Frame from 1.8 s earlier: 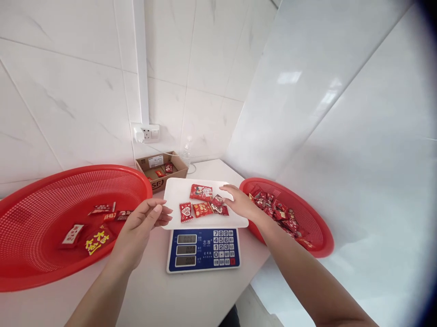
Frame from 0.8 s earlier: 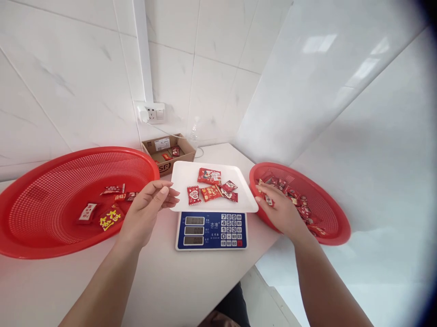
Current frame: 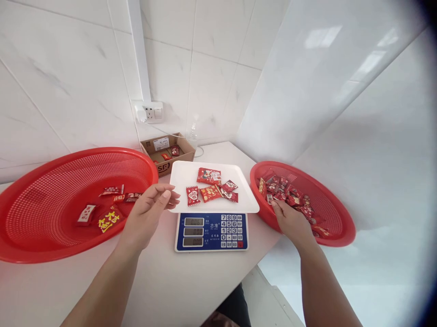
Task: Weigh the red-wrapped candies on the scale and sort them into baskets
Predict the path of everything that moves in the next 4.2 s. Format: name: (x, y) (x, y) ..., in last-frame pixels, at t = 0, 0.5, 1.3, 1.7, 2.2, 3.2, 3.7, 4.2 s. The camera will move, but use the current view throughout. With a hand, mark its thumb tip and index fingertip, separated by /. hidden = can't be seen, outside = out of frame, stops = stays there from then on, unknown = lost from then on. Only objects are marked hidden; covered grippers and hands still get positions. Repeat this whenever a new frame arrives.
orange-red candy with gold edges: (210, 193) (210, 193) (210, 193) (210, 193) (210, 194) (210, 194) (214, 195) (209, 171)
left hand: (171, 191)/(176, 191) (230, 210)/(227, 197) (247, 206)/(241, 192) (228, 205)/(224, 189) (207, 199)/(200, 185) (179, 218)/(174, 196) (208, 204)/(213, 191) (205, 175)/(208, 168)

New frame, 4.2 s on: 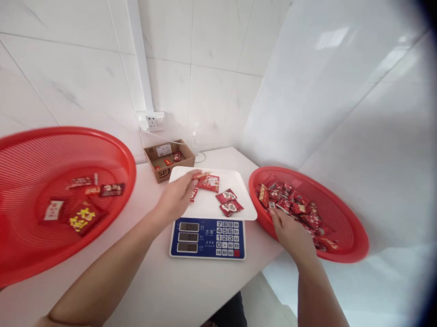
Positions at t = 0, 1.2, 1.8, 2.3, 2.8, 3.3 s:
orange-red candy with gold edges: (201, 176) hidden hidden hidden (118, 215) (108, 215)
red candy with round white logo: hidden hidden hidden hidden (270, 192) (200, 205)
right hand: (273, 213)/(269, 213) (268, 216)/(264, 206) (278, 201)/(272, 202) (270, 209)/(265, 210) (272, 191)/(270, 194) (220, 184)/(217, 175)

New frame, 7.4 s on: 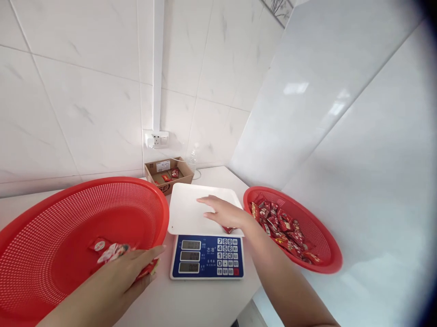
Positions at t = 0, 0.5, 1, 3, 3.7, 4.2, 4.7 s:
orange-red candy with gold edges: hidden (148, 267) (151, 258) (205, 198) stops
dark red candy with white label: hidden (219, 206) (125, 234) stops
dark red candy with white label: (229, 229) (176, 233) (71, 242) stops
red candy with gold lettering: hidden hidden hidden hidden hidden (250, 225) (219, 264)
red and white printed candy: hidden hidden hidden hidden hidden (253, 206) (212, 233)
right hand: (204, 214)/(196, 199) (219, 214)/(215, 206) (156, 221)/(150, 203) (276, 229)/(277, 215) (279, 210)/(275, 205) (246, 214)/(240, 209) (209, 250)/(201, 240)

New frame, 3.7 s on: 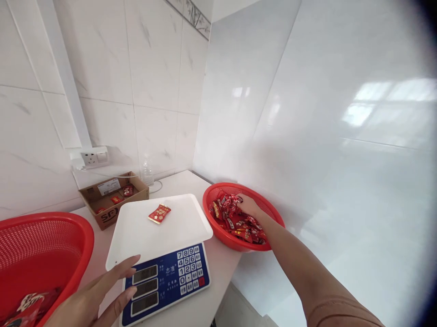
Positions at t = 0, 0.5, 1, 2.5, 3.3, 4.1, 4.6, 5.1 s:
red candy with gold lettering: hidden (200, 232) (158, 297) (176, 218) stops
red and white printed candy: hidden (199, 212) (150, 261) (145, 244) (143, 228) stops
tiny red candy: hidden hidden hidden (116, 264) (90, 262) (158, 238) (151, 237) (152, 239)
right hand: (235, 204)/(232, 200) (192, 222)/(189, 218) (139, 287)/(136, 275) (151, 244)/(149, 234) (151, 234)/(141, 234) (164, 237)/(158, 239) (155, 243)/(147, 241) (228, 217)/(224, 209)

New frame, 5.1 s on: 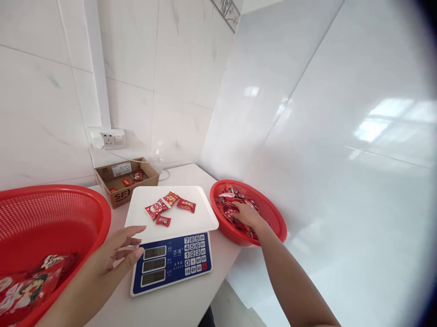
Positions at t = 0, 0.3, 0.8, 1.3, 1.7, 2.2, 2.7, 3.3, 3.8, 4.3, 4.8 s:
red candy with gold lettering: hidden hidden hidden hidden (186, 219) (175, 221) stops
red polka-dot candy: hidden (248, 208) (234, 197) (240, 199) (199, 212) (199, 214) (157, 242) (156, 245) (144, 240) (147, 246) (148, 250)
left hand: (138, 245)/(138, 232) (139, 246)/(140, 232) (142, 245)/(145, 233) (144, 248)/(147, 233) (142, 248)/(148, 234) (141, 249)/(147, 234) (158, 251)/(162, 235) (145, 241)/(154, 236) (142, 243)/(143, 231) (142, 240)/(145, 229) (145, 246)/(144, 251)
right hand: (234, 211)/(230, 204) (252, 202)/(246, 198) (243, 192)/(238, 189) (248, 195)/(244, 190) (200, 205)/(197, 201) (203, 206)/(200, 202) (167, 236)/(166, 221) (168, 242)/(168, 243) (152, 246)/(150, 243) (155, 248)/(151, 252) (158, 246)/(160, 251)

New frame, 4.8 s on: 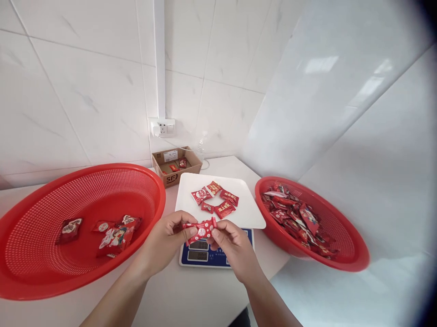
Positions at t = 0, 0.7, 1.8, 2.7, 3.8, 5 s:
tiny red candy: (207, 207) (207, 207) (207, 207) (205, 209) (233, 198) (243, 238)
red polka-dot candy: (201, 231) (218, 198) (217, 202) stops
left hand: (200, 227)/(197, 230) (194, 220)/(195, 215) (185, 216)/(187, 211) (184, 216)/(186, 209) (185, 216)/(186, 210) (187, 220)/(188, 210)
right hand: (211, 229)/(210, 235) (226, 197)/(224, 194) (224, 214)/(219, 213) (205, 216)/(200, 209) (235, 198)/(231, 196) (239, 244)/(237, 219)

